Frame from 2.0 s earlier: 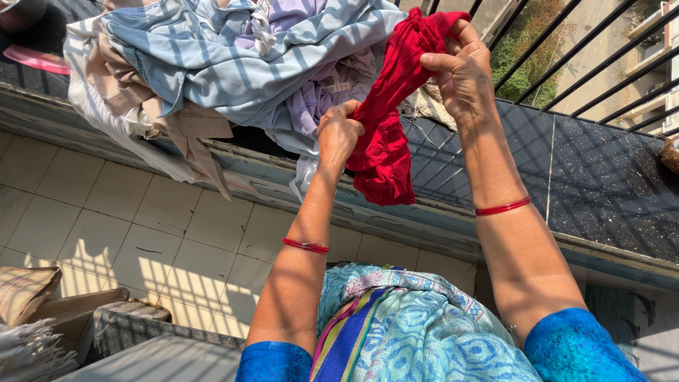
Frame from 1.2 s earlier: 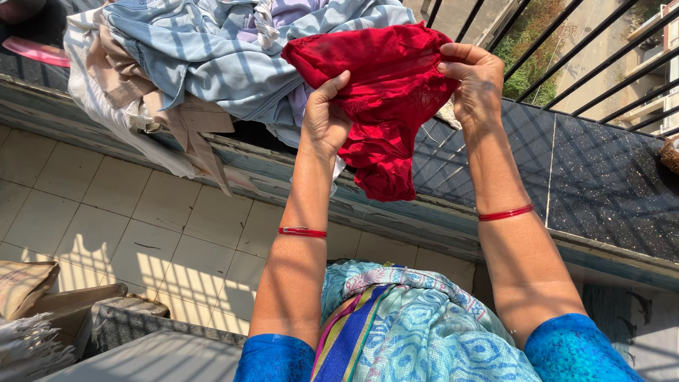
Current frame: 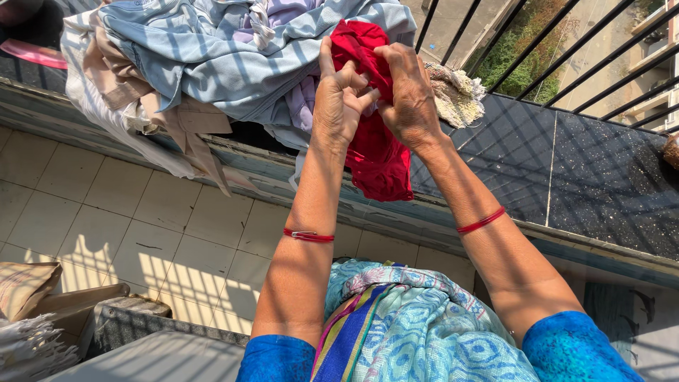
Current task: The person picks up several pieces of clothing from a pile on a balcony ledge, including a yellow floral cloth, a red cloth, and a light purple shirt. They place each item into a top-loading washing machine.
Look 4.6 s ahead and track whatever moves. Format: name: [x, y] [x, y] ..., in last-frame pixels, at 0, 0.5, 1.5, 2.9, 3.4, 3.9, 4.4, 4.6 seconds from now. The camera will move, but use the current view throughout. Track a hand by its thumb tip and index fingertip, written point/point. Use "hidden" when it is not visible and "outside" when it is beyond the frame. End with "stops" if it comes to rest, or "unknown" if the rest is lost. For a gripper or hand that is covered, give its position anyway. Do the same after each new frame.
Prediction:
red cloth: [373, 117] [386, 112] [385, 112] [378, 113] [392, 135] [383, 136] [382, 120] [376, 97]
left hand: [356, 79]/[320, 42] [364, 84]/[351, 38] [364, 65]/[360, 51] [296, 61]/[280, 48] [366, 138]/[365, 122] [372, 145]/[369, 115] [376, 78]/[368, 77] [375, 90]/[368, 84]
right hand: [383, 104]/[378, 55] [424, 72]/[403, 60] [415, 51]/[398, 54] [430, 69]/[431, 71] [422, 117]/[419, 97] [393, 127]/[391, 117] [394, 89]/[393, 77] [404, 99]/[403, 89]

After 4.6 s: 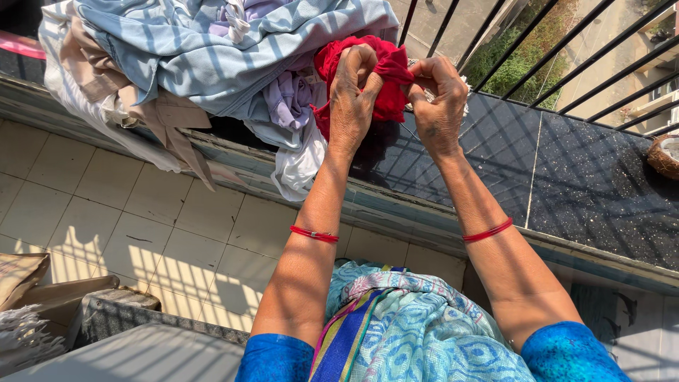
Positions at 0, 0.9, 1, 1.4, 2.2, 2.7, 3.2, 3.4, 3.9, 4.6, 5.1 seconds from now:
red cloth: [380, 85] [364, 122] [369, 128] [384, 135] [382, 152] [371, 151] [337, 156] [310, 168] [199, 240] [57, 325] outside
left hand: [379, 77]/[372, 70] [384, 145]/[347, 118] [374, 157]/[348, 132] [372, 152]/[361, 132] [357, 162]/[367, 132] [361, 165]/[353, 140] [328, 183]/[322, 150] [298, 195]/[297, 155] [208, 257]/[193, 220] [89, 327]/[58, 300] [39, 369]/outside
right hand: [409, 87]/[409, 76] [390, 161]/[393, 117] [392, 166]/[398, 134] [405, 157]/[404, 134] [408, 170]/[389, 133] [389, 172]/[381, 139] [362, 174]/[344, 141] [335, 184]/[315, 150] [230, 253]/[202, 222] [118, 314]/[72, 290] [43, 356]/outside

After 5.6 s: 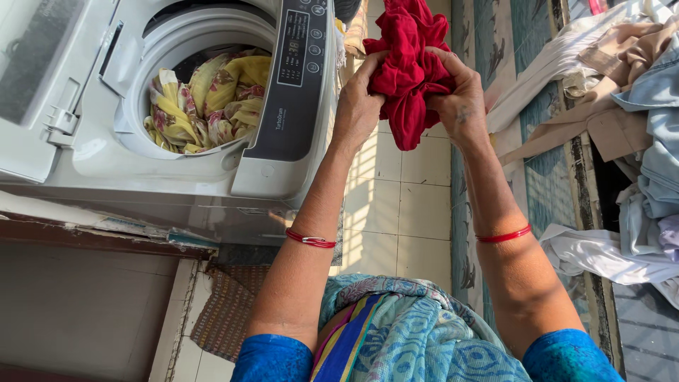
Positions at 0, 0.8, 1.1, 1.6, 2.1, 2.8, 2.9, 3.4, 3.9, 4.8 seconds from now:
red cloth: [408, 66] [195, 60] [199, 87] [199, 87] [199, 87] [199, 87] [199, 87] [199, 87] [199, 87] hidden
left hand: [386, 88]/[393, 51] [190, 86]/[171, 49] [184, 76]/[160, 48] [208, 40]/[205, 27] [214, 23]/[239, 25] [360, 46]/[383, 52] [386, 54]/[406, 61] [509, 101]/[519, 108] [560, 140]/[566, 154] [615, 231]/[616, 251]
right hand: [414, 96]/[418, 51] [236, 83]/[217, 31] [243, 64]/[238, 21] [235, 30]/[233, 27] [266, 21]/[256, 24] [443, 52]/[404, 53] [471, 64]/[428, 61] [603, 136]/[551, 122] [643, 203]/[597, 174] [677, 371]/[648, 320]

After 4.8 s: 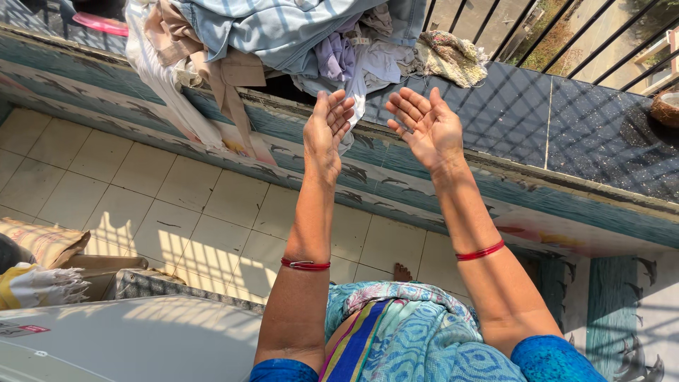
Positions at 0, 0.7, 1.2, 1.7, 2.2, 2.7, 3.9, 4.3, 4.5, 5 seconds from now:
light purple shirt: [334, 57] [334, 57] [334, 57] [334, 57] [334, 57] [334, 57] [403, 22] [416, 19] [413, 12] [426, 11]
left hand: [320, 96]/[343, 95] [386, 55]/[402, 56] [392, 49]/[406, 50] [390, 64]/[403, 63] [344, 75]/[343, 76] [314, 63]/[317, 67] [375, 44]/[368, 49] [446, 58]/[445, 56] [464, 69]/[458, 59] [431, 49]/[432, 38]
right hand: [440, 90]/[402, 91] [494, 33]/[457, 42] [488, 23]/[452, 34] [481, 30]/[446, 42] [416, 48]/[402, 51] [346, 70]/[336, 64] [458, 51]/[457, 48] [489, 50]/[488, 47] [467, 40]/[467, 39] [493, 28]/[486, 33]

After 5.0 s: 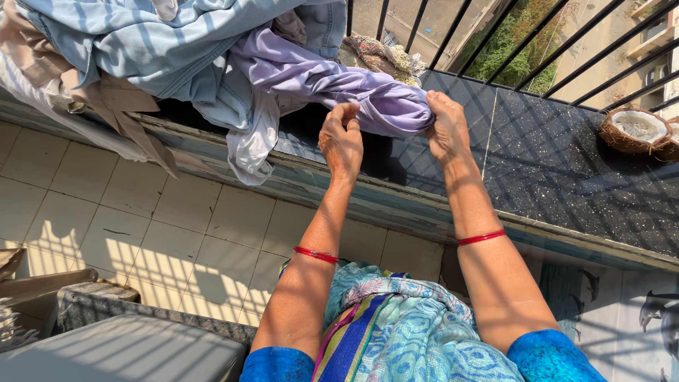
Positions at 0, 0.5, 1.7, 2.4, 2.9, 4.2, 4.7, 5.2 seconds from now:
light purple shirt: [339, 85] [350, 90] [362, 115] [359, 118] [341, 104] [351, 85] [378, 109] [382, 117]
left hand: [354, 122]/[355, 108] [349, 123]/[330, 107] [322, 114]/[297, 115] [341, 129]/[315, 118] [293, 126]/[268, 117] [372, 130]/[367, 118] [373, 135]/[361, 141] [369, 128]/[359, 111]
right hand: [431, 93]/[422, 99] [452, 104]/[463, 94] [372, 156]/[368, 152] [398, 138]/[406, 110] [416, 81]/[417, 69] [399, 109]/[403, 99] [460, 101]/[481, 87] [403, 108]/[406, 105]

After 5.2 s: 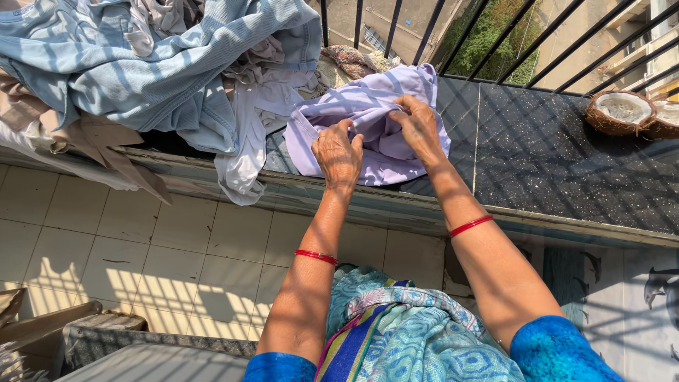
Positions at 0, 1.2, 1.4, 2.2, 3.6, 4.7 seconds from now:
light purple shirt: [371, 125] [389, 134] [390, 136] [384, 137] [388, 135] [371, 140]
left hand: [362, 137]/[350, 122] [356, 103]/[363, 86] [377, 130]/[373, 90] [362, 96]/[369, 87] [388, 112]/[378, 107] [377, 58]/[365, 37]
right hand: [392, 114]/[394, 111] [416, 124]/[411, 103] [420, 103]/[407, 94] [414, 91]/[403, 85] [413, 76]/[408, 76] [385, 92]/[388, 90]

